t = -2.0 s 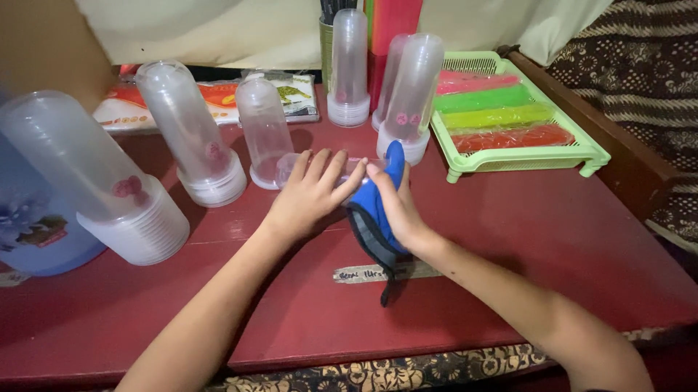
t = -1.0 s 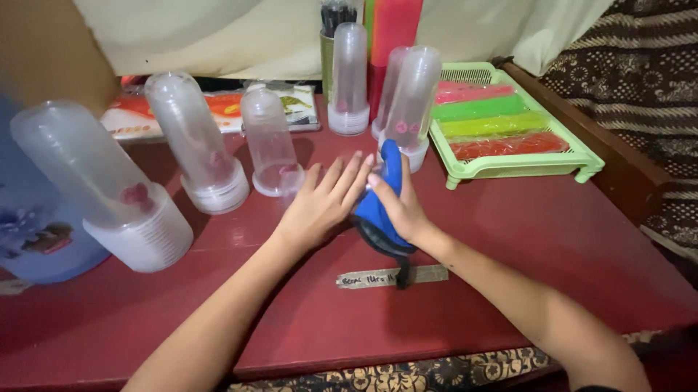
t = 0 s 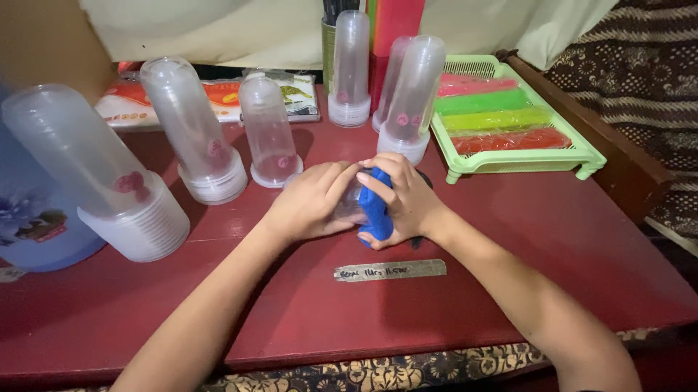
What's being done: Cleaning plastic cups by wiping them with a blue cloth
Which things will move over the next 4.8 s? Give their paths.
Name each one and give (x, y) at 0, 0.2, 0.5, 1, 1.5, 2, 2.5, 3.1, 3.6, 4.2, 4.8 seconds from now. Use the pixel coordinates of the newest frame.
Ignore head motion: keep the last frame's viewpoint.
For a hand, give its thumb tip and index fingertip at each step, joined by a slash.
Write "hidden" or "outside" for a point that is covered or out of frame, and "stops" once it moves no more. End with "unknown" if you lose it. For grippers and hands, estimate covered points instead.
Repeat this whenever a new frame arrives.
blue cloth with black trim: (376, 207) (380, 205) (391, 190) (392, 195) (387, 199) (389, 200) (381, 207) (371, 206) (393, 173) (418, 169) (391, 216)
clear plastic cup with pink sticker: (344, 196) (346, 189) (338, 169) (343, 177) (347, 184) (340, 176) (342, 186) (340, 190) (336, 157) (309, 153) (308, 155)
left hand: (353, 220)/(359, 166) (360, 218)/(362, 156) (350, 172)/(372, 153) (353, 195)/(363, 150) (352, 211)/(368, 155) (359, 206)/(374, 164) (359, 199)/(368, 152) (360, 221)/(357, 155) (352, 183)/(324, 131) (325, 153)/(298, 129) (321, 151)/(297, 132)
right hand: (359, 240)/(357, 178) (365, 211)/(376, 150) (382, 164)/(383, 138) (369, 203)/(395, 133) (366, 214)/(379, 150) (373, 150)/(366, 150) (371, 184)/(387, 139) (360, 223)/(361, 154) (413, 152)/(401, 128) (424, 131)/(414, 116) (336, 233)/(335, 192)

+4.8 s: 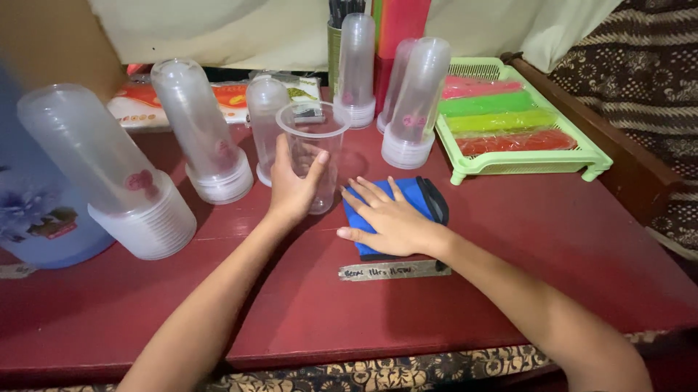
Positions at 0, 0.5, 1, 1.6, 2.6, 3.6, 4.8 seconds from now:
clear plastic cup with pink sticker: (313, 156) (325, 162) (348, 144) (368, 127) (359, 123) (372, 133) (324, 149)
left hand: (326, 152)/(302, 133) (315, 151)/(321, 136) (314, 146)/(327, 138) (360, 177)/(348, 152) (364, 178)/(344, 141) (348, 194)/(363, 155) (316, 139)/(243, 103)
right hand: (341, 233)/(340, 192) (345, 208)/(347, 192) (387, 157)/(354, 174) (361, 183)/(369, 166) (359, 181)/(372, 154) (404, 155)/(411, 139) (368, 173)/(381, 140)

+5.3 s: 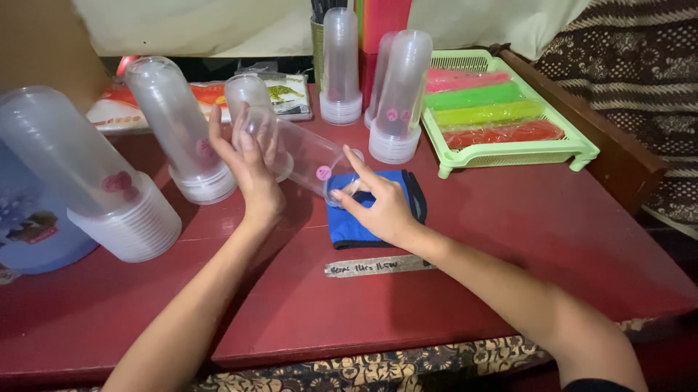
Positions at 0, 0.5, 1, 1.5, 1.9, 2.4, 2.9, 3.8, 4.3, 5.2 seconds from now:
clear plastic cup with pink sticker: (302, 155) (301, 152) (309, 144) (312, 142) (331, 157) (335, 160) (334, 160) (335, 159) (327, 158) (239, 79)
left hand: (240, 133)/(209, 107) (261, 147)/(204, 98) (297, 163)/(280, 99) (312, 142)/(266, 91) (303, 148)/(303, 119) (308, 149)/(311, 121) (308, 149)/(307, 120) (307, 147)/(310, 126) (296, 143)/(304, 136) (269, 113)/(190, 71)
right hand: (334, 195)/(342, 149) (339, 192)/(347, 146) (335, 196)/(341, 166) (346, 192)/(351, 172) (360, 173)/(360, 187) (361, 171)/(367, 196) (362, 171)/(367, 195) (358, 168)/(366, 198) (364, 174)/(356, 165) (349, 174)/(344, 150)

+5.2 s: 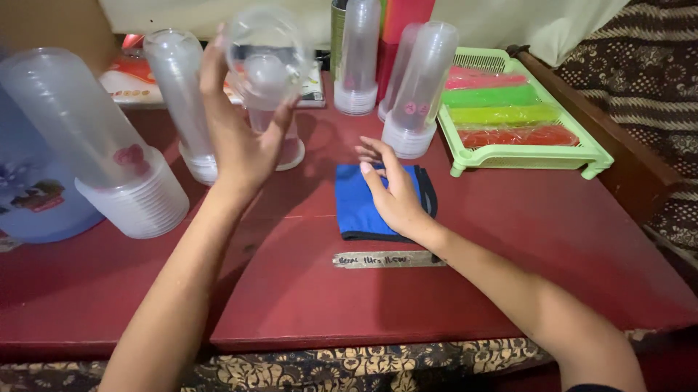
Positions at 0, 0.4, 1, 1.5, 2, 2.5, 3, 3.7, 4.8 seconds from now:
clear plastic cup with pink sticker: (265, 57) (257, 54) (252, 51) (250, 45) (266, 47) (272, 103) (271, 109) stops
stack of clear plastic cups: (420, 91) (420, 91) (420, 91) (420, 91) (420, 91) (420, 91) (420, 91) (418, 102) (405, 129)
left hand: (292, 95)/(216, 44) (277, 88)/(225, 40) (275, 101)/(207, 40) (279, 96)/(205, 51) (273, 98)/(214, 57) (294, 114)/(233, 71) (275, 111)/(241, 60) (353, 174)/(355, 130) (363, 157)/(358, 135)
right hand: (365, 165)/(362, 140) (362, 166)/(359, 142) (360, 168)/(355, 148) (357, 171)/(355, 153) (357, 171)/(354, 156) (355, 172)/(352, 158) (432, 111)/(458, 82) (405, 127)/(437, 105) (385, 138)/(404, 116)

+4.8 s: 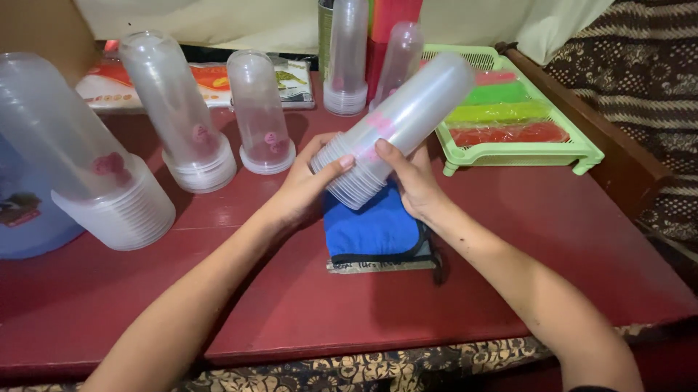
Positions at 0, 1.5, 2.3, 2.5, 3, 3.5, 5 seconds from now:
stack of clear plastic cups: (395, 128) (362, 102) (413, 193) (407, 187) (398, 136) (436, 89) (426, 97)
clear plastic cup with pink sticker: hidden (390, 135) (346, 119) (340, 114) (308, 107) (298, 88) (361, 120)
left hand: (352, 159)/(347, 135) (307, 131)/(326, 129) (329, 136)/(357, 138) (323, 139)/(350, 131) (309, 133)/(330, 123) (303, 132)/(315, 115) (314, 131)/(309, 88)
right hand: (375, 139)/(393, 115) (363, 164)/(409, 96) (364, 189)/(363, 165) (366, 191)/(360, 175) (346, 184)/(354, 160) (403, 132)/(435, 114) (358, 165)/(389, 113)

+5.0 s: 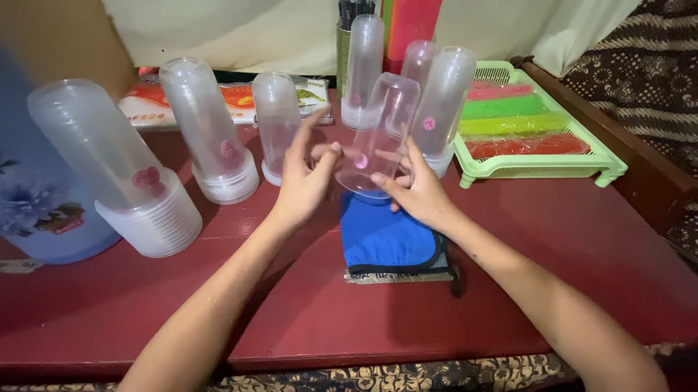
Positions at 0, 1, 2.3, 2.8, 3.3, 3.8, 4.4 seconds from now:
blue cloth with black trim: (393, 234) (393, 232) (390, 174) (384, 176) (387, 178) (394, 175) (352, 193)
clear plastic cup with pink sticker: (380, 136) (321, 127) (366, 165) (369, 170) (370, 174) (377, 168) (329, 155)
left hand: (334, 146)/(330, 107) (321, 130)/(309, 114) (382, 184)/(344, 131) (361, 159)/(342, 126) (355, 156)/(350, 124) (377, 165)/(344, 142) (330, 147)/(322, 137)
right hand: (376, 179)/(406, 129) (367, 272)/(348, 217) (395, 163)/(412, 125) (396, 161)/(413, 130) (406, 157)/(413, 124) (398, 169)/(430, 124) (356, 213)/(337, 185)

